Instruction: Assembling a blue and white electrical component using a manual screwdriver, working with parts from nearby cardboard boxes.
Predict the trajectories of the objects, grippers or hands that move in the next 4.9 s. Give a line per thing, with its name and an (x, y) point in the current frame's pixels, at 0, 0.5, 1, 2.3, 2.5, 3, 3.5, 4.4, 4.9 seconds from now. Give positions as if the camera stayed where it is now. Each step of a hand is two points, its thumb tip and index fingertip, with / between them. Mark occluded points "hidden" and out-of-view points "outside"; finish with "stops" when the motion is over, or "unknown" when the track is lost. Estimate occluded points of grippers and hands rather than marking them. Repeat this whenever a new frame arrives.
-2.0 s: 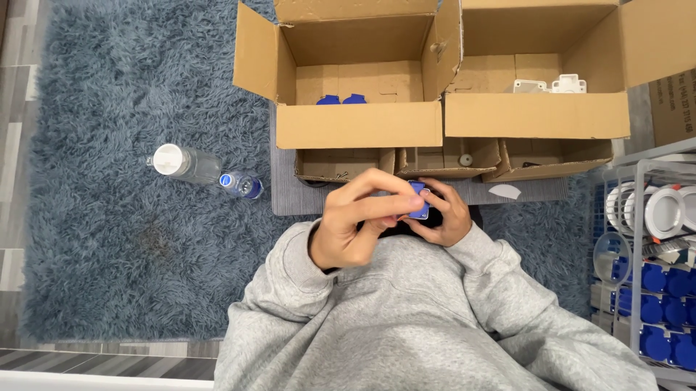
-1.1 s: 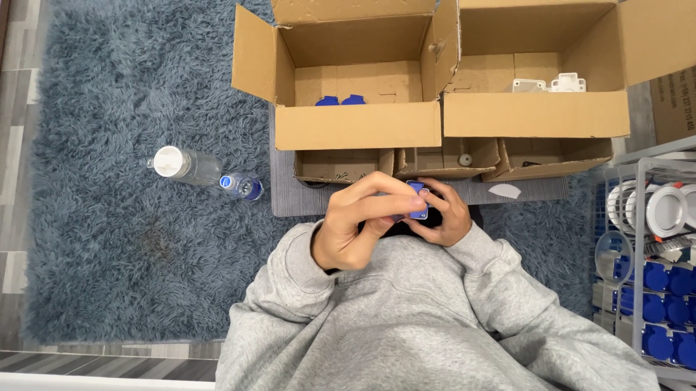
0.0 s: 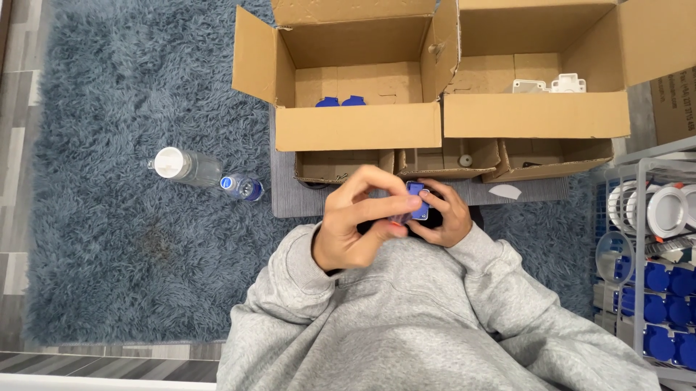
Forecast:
left hand: (404, 227)/(416, 201) (394, 214)/(423, 205) (393, 215)/(426, 204) (407, 225)/(419, 202) (394, 213)/(426, 206) (397, 214)/(427, 203) (388, 211)/(424, 202) (404, 226)/(422, 210) (396, 216)/(426, 208)

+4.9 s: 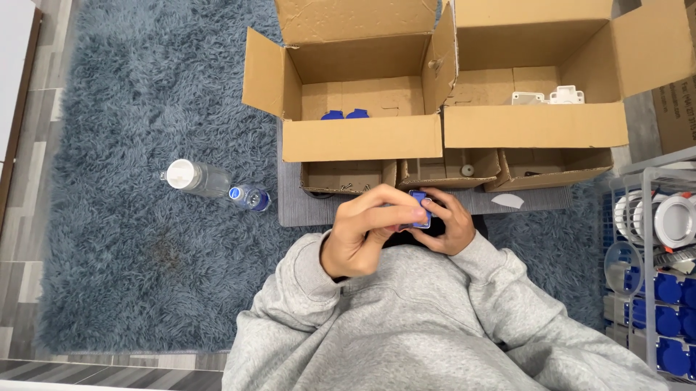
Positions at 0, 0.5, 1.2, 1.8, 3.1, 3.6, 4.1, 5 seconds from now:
red-handled screwdriver: (398, 228) (404, 232) (406, 233) (400, 228) (398, 221) (399, 218) (400, 219) (467, 310)
left hand: (395, 221)/(424, 213) (397, 227)/(427, 221) (412, 240)/(420, 219) (402, 228)/(417, 214) (398, 216)/(428, 207) (396, 214)/(424, 205) (399, 215)/(426, 205) (459, 311)/(477, 304)

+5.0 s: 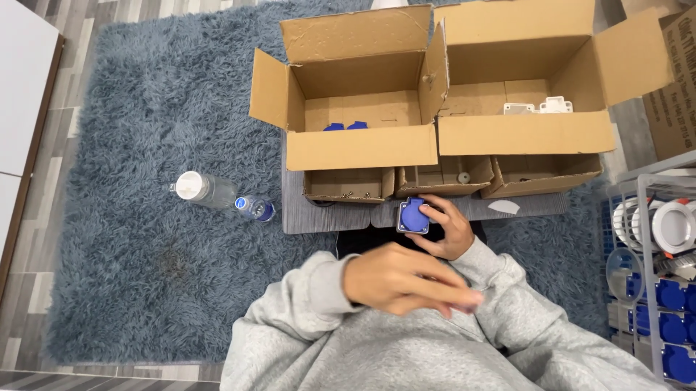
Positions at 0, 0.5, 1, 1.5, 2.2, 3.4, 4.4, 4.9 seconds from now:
blue and white electrical socket: (413, 216) (454, 222) (435, 248) (424, 236) (425, 235) (428, 236) stops
red-handled screwdriver: (461, 306) (433, 271) hidden hidden hidden hidden hidden hidden
left hand: (454, 308)/(470, 300) (461, 281)/(480, 279) (424, 252)/(431, 221) (427, 258)/(424, 215) (418, 251)/(419, 207) (406, 239)/(425, 217) (422, 259)/(430, 227) (427, 259)/(418, 207)
right hand: (407, 232)/(419, 205) (448, 245)/(467, 194) (435, 265)/(440, 223) (445, 251)/(434, 212) (439, 258)/(438, 214) (437, 258)/(440, 231) (443, 243)/(437, 211) (437, 253)/(440, 219)

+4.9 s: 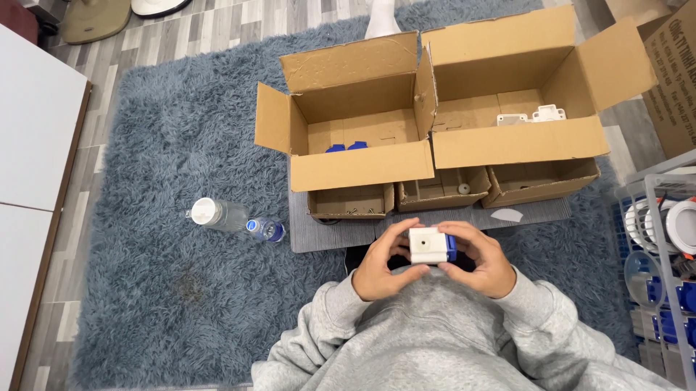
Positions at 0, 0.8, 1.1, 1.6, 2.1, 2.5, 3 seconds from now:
left hand: (428, 269)/(417, 219) (428, 274)/(422, 232) (425, 272)/(418, 224) (421, 266)/(418, 227) (426, 276)/(418, 225) (410, 257)/(415, 225) (424, 283)/(420, 231)
right hand: (439, 263)/(439, 229) (445, 251)/(437, 218) (438, 264)/(440, 222) (434, 274)/(434, 232) (434, 267)/(433, 224) (429, 274)/(427, 243) (444, 254)/(431, 222)

